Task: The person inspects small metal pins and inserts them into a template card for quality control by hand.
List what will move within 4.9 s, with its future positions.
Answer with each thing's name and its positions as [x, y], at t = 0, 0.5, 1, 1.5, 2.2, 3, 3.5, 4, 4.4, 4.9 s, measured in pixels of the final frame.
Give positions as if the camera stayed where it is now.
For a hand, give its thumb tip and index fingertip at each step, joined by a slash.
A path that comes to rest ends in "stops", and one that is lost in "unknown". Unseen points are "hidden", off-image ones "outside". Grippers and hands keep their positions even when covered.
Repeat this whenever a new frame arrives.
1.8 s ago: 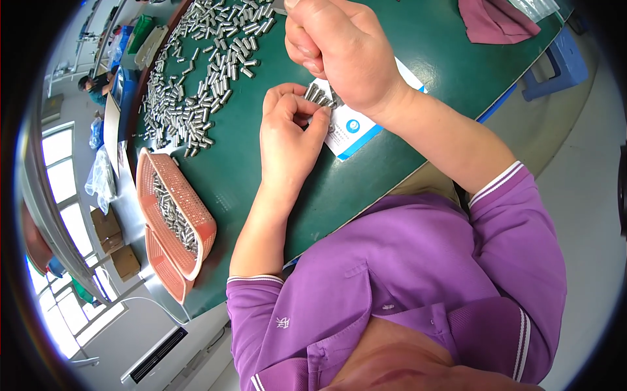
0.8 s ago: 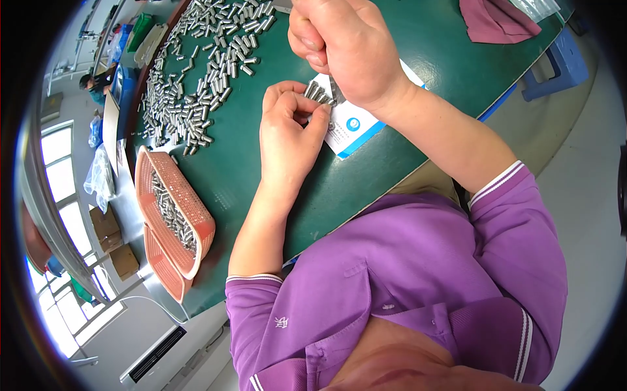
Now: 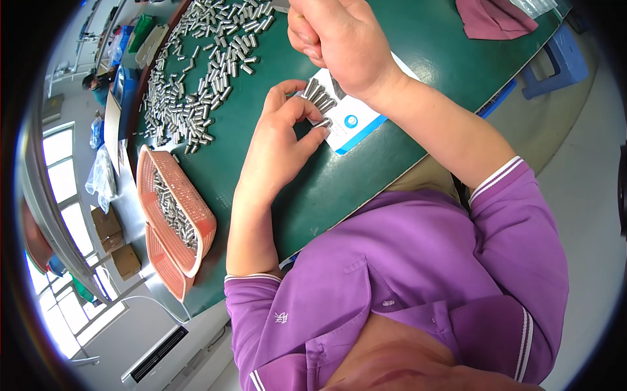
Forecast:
bunch of small metal pins: [320, 100] [323, 96] [323, 96] [323, 96] [322, 96] [327, 126] [300, 146] [291, 136] [281, 130] [268, 133]
metal blade with cloth-wrapped handle: [337, 86] [348, 85] hidden hidden hidden [365, 27] [335, 37] stops
left hand: [324, 131]/[315, 120] [336, 120]/[321, 117] [332, 117]/[319, 118] [331, 118]/[321, 117] [320, 118]/[315, 85] [325, 134]/[329, 119] [301, 158]/[292, 144] [293, 150]/[281, 143] [284, 145]/[274, 139] [248, 138]/[257, 128]
right hand: outside/[303, 42] outside/[295, 41] [281, 11]/[290, 51] [280, 10]/[291, 52] [273, 11]/[296, 28] [299, 57]/[304, 49] [326, 159]/[294, 124] [306, 146]/[291, 129] [295, 134]/[286, 122] [294, 132]/[288, 118]

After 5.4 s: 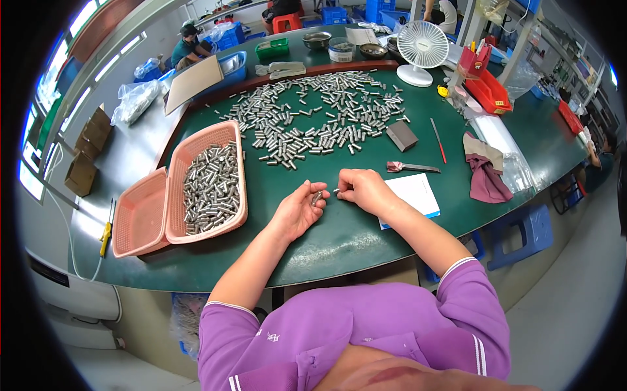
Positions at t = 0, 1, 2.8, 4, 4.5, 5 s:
bunch of small metal pins: [321, 195] [223, 169] hidden hidden hidden hidden
bunch of small metal pins: hidden hidden [325, 183] [330, 195] [327, 195] [335, 216]
left hand: [304, 179]/[323, 187] [236, 165]/[237, 162] [313, 183]/[314, 151] [313, 192]/[317, 180] [320, 210]/[321, 184] [329, 224]/[329, 189]
right hand: [340, 197]/[346, 190] [323, 194]/[319, 186] [335, 184]/[325, 176] [342, 173]/[329, 161] [344, 195]/[336, 183] [346, 224]/[342, 210]

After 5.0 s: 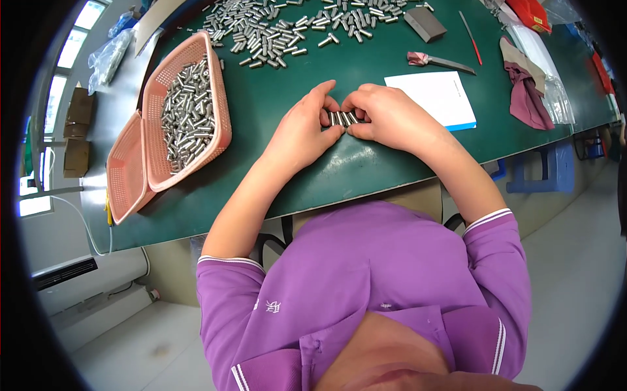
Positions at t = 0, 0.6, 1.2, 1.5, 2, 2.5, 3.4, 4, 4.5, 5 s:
bunch of small metal pins: [343, 118] [357, 157] [353, 158] [343, 157] [355, 159] [374, 152] [355, 159] [351, 159] [350, 158] [356, 158]
left hand: [335, 129]/[332, 85] [348, 174]/[343, 126] [326, 172]/[320, 123] [313, 165]/[310, 120] [325, 169]/[325, 123] [345, 174]/[340, 123] [351, 179]/[335, 116] [348, 179]/[333, 118] [345, 176]/[339, 125] [349, 177]/[346, 126]
right hand: [357, 129]/[350, 110] [372, 171]/[369, 149] [381, 168]/[366, 135] [384, 166]/[364, 138] [389, 165]/[371, 136] [402, 153]/[386, 123] [378, 170]/[366, 135] [375, 167]/[359, 137] [376, 166]/[360, 135] [382, 163]/[366, 132]

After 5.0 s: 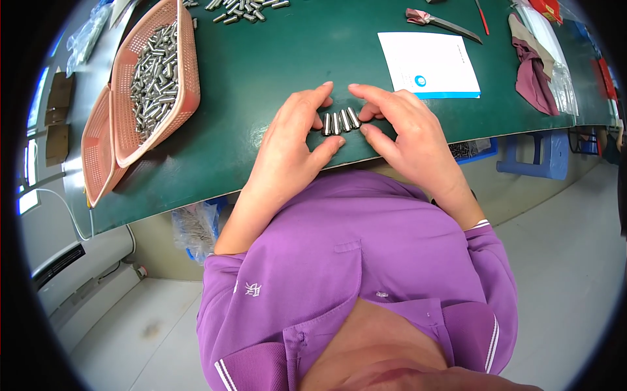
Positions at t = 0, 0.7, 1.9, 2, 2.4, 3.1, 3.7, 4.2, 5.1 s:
left hand: [333, 143]/[331, 85] [338, 143]/[340, 86] [321, 135]/[319, 91] [321, 133]/[321, 96] [326, 134]/[324, 115] [325, 130]/[316, 99] [330, 133]/[319, 82] [331, 134]/[320, 78] [329, 138]/[327, 87]
right hand: [372, 129]/[354, 92] [378, 125]/[362, 88] [356, 127]/[348, 96] [353, 127]/[348, 102] [343, 133]/[346, 113] [341, 128]/[341, 111] [348, 130]/[346, 98] [349, 128]/[347, 96] [355, 132]/[348, 98]

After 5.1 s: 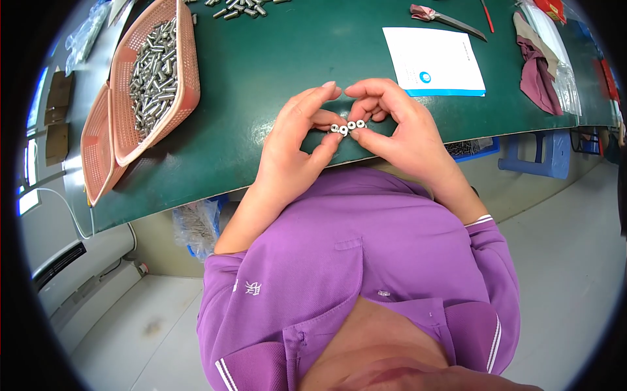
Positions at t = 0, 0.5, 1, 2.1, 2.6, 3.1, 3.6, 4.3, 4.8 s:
bunch of small metal pins: [348, 127] [347, 133] [347, 132] [302, 117] [308, 111] [305, 108] [304, 104] [288, 102] [148, 61]
left hand: [332, 135]/[330, 83] [336, 142]/[345, 91] [351, 149]/[345, 101] [293, 64]/[308, 106] [298, 66]/[312, 97] [283, 64]/[310, 92] [280, 66]/[308, 91] [268, 65]/[288, 89] [133, 50]/[141, 47]
right hand: [358, 130]/[352, 95] [360, 134]/[348, 104] [379, 128]/[355, 101] [361, 121]/[327, 104] [342, 108]/[309, 98] [335, 125]/[312, 119] [333, 132]/[313, 128] [342, 124]/[319, 117] [345, 112]/[327, 100]

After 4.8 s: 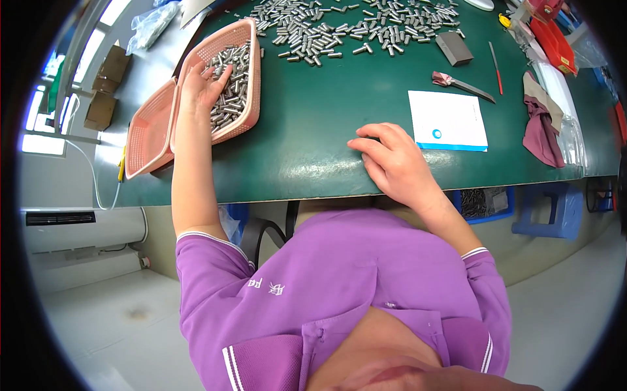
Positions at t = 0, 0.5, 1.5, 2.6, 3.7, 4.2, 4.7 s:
bunch of small metal pins: hidden [309, 49] [364, 139] [367, 149] [373, 153] [372, 154] [360, 154]
left hand: [203, 61]/[208, 61] [313, 59]/[310, 39] [356, 157]/[359, 108] [339, 162]/[357, 116] [342, 163]/[352, 121] [358, 171]/[361, 137] [353, 161]/[355, 144]
right hand: [371, 156]/[358, 143] [367, 159]/[358, 148] [374, 147]/[370, 118] [372, 155]/[371, 140] [379, 158]/[379, 143] [387, 166]/[387, 143] [371, 167]/[376, 152]

